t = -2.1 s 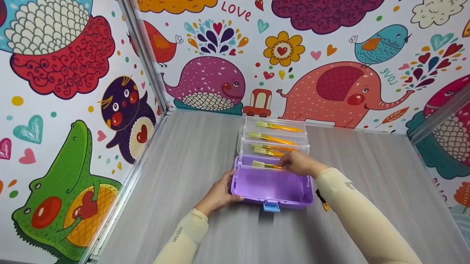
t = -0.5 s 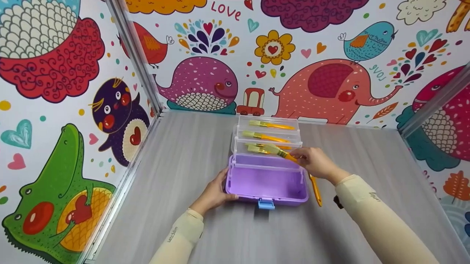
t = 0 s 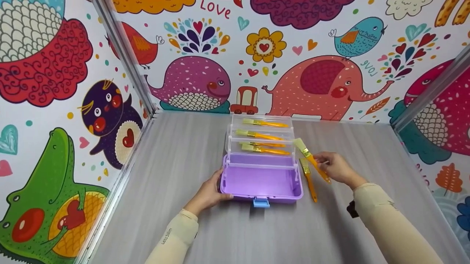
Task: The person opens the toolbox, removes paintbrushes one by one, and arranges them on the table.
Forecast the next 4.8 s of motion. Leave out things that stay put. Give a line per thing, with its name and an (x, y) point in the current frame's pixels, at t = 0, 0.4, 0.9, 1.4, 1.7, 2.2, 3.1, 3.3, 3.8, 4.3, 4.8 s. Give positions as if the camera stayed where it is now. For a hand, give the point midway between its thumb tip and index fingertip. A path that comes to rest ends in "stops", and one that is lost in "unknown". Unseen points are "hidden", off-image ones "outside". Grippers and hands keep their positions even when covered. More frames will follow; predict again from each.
orange-handled paintbrush: (311, 159) (325, 157) (330, 167) (320, 170) (317, 169) (315, 171) (303, 168) stops
right hand: (316, 165) (323, 169) (324, 178) (322, 181) (321, 182) (321, 182) (321, 178) (319, 165) (277, 154) (270, 158) (270, 157)

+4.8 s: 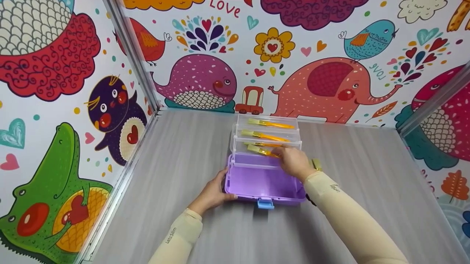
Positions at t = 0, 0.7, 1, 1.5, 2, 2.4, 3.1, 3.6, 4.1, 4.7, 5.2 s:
orange-handled paintbrush: (268, 153) (270, 154) (270, 155) (270, 156) (270, 157) (270, 154) (277, 145) (286, 145) (300, 149) (317, 153) (329, 163)
right hand: (275, 158) (277, 162) (277, 161) (278, 162) (277, 162) (275, 159) (283, 153) (292, 154) (306, 157) (321, 161) (331, 169)

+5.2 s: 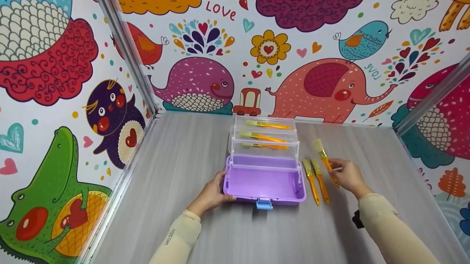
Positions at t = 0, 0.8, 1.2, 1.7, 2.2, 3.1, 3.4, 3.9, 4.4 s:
orange-handled paintbrush: (327, 163) (332, 179) (330, 179) (328, 180) (329, 179) (325, 177) (325, 178) (318, 173) (318, 173)
right hand: (329, 168) (333, 185) (331, 186) (332, 189) (332, 189) (333, 188) (334, 187) (333, 176) (313, 158)

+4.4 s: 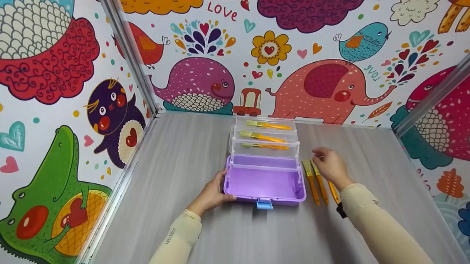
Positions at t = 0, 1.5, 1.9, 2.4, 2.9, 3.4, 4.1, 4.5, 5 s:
orange-handled paintbrush: (265, 146) (265, 146) (265, 146) (265, 147) (264, 149) (265, 151) (266, 154) stops
right hand: (314, 159) (272, 161) (271, 159) (271, 158) (269, 159) (269, 159) (273, 159) stops

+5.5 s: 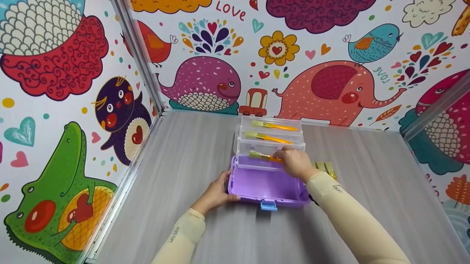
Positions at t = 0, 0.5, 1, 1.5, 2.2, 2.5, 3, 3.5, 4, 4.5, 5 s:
orange-handled paintbrush: (272, 158) (273, 155) (278, 153) (284, 151) (304, 153) (310, 155) (328, 160) (339, 170) (344, 178) (345, 182) (345, 182)
right hand: (278, 162) (279, 160) (282, 159) (291, 158) (310, 162) (316, 166) (331, 170) (341, 176) (346, 187) (347, 191) (346, 191)

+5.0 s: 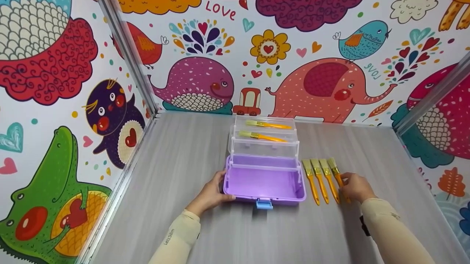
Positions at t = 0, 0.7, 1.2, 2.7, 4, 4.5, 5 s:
right hand: (341, 187) (342, 188) (344, 188) (326, 159) (276, 134) (269, 133) (269, 136)

